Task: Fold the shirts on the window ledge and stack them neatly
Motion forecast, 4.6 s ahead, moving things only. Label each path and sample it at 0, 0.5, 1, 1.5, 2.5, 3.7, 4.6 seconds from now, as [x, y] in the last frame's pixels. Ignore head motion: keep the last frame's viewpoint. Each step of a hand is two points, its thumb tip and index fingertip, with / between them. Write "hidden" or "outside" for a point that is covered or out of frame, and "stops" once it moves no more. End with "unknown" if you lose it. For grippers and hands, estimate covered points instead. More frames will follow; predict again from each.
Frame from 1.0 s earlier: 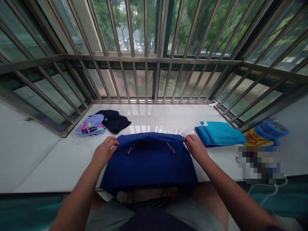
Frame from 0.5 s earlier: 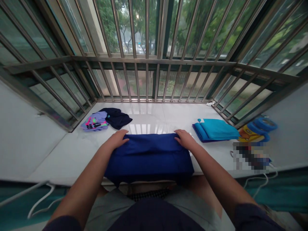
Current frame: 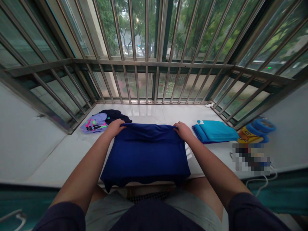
royal blue shirt: [147, 154] [148, 162] [150, 158] [153, 154] [149, 160] [159, 159] [145, 157]
left hand: [125, 127]/[125, 127] [108, 170]/[116, 161] [135, 147]/[135, 139] [136, 135]/[134, 129] [106, 170]/[111, 167] [123, 159]/[126, 155] [124, 159]/[124, 157]
right hand: [175, 129]/[174, 128] [184, 170]/[176, 161] [167, 149]/[167, 139] [168, 135]/[168, 129] [183, 178]/[178, 172] [189, 144]/[193, 140] [127, 182]/[127, 180]

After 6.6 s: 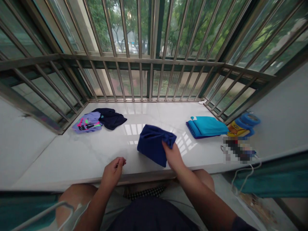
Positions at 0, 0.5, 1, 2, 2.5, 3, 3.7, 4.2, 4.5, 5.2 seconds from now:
royal blue shirt: [155, 144] [202, 120] [204, 122] [210, 124] stops
dark navy shirt: [111, 118] [111, 118] [111, 118] [128, 126] [150, 155] [158, 162] [156, 184] [150, 168] [141, 174] [154, 155]
left hand: [123, 159]/[125, 163] [138, 156]/[136, 161] [137, 156]/[136, 161] [138, 142]/[139, 141] [139, 157]/[144, 149] [127, 136]/[130, 136] [141, 170]/[144, 171] [112, 145]/[115, 142] [94, 161]/[100, 154] [145, 145]/[146, 137]
right hand: [162, 140]/[161, 137] [213, 109]/[208, 108] unknown

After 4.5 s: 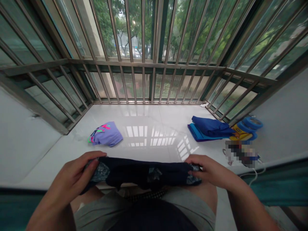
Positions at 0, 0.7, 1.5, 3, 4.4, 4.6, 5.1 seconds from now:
dark navy shirt: [144, 173] [155, 156] [153, 155] [152, 157] [151, 159] [152, 158] [152, 150]
left hand: [99, 161]/[104, 154] [147, 147]/[147, 139] [131, 141]/[127, 142] [130, 142]/[135, 141] [137, 152]/[139, 144] [141, 157]/[141, 146] [139, 142]/[139, 137]
right hand: [190, 172]/[185, 169] [164, 150]/[164, 141] [171, 139]/[169, 136] [174, 147]/[169, 146] [162, 155]/[161, 146] [162, 153]/[161, 144] [166, 137]/[173, 131]

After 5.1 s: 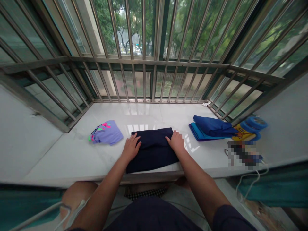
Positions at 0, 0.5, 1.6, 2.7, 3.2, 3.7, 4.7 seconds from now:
left hand: [140, 141]/[139, 136] [139, 137]/[137, 133] [136, 146]/[139, 144] [131, 151]/[128, 154] [134, 151]/[133, 151] [138, 153]/[135, 154] [133, 148]/[131, 151]
right hand: [167, 136]/[174, 129] [167, 138]/[165, 127] [174, 143]/[171, 139] [183, 147]/[184, 146] [179, 145]/[178, 148] [174, 149]/[175, 150] [172, 147]/[176, 148]

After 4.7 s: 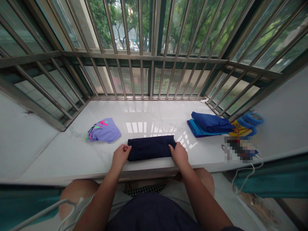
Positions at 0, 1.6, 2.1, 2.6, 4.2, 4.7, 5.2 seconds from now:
dark navy shirt: [151, 148] [211, 111] [213, 123] stops
lavender printed T-shirt: [104, 131] [104, 131] [101, 131] [152, 150] [145, 171] [163, 147] [138, 109]
left hand: [131, 146]/[129, 149] [132, 150]/[131, 153] [119, 138]/[116, 135] [149, 165]/[154, 159] [130, 158]/[133, 157] [102, 143]/[108, 135] [74, 62]/[73, 59]
right hand: [171, 144]/[174, 145] [223, 106]/[225, 104] [209, 137]/[215, 130] [161, 170]/[163, 157] [172, 151]/[167, 153] unknown

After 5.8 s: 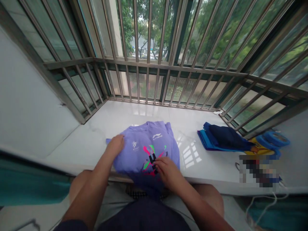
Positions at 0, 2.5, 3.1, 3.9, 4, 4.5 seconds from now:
lavender printed T-shirt: [147, 154] [158, 163] [157, 152] [148, 150] [147, 150] [142, 149]
left hand: [122, 139]/[124, 137] [101, 154]/[101, 152] [148, 134]/[148, 128] [163, 132]/[165, 129] [163, 133]/[164, 127] [158, 130]/[163, 126]
right hand: [157, 166]/[152, 164] [223, 158]/[229, 165] [171, 139]/[173, 134] [187, 137]/[187, 137] [185, 138]/[184, 137] [171, 166]/[165, 162]

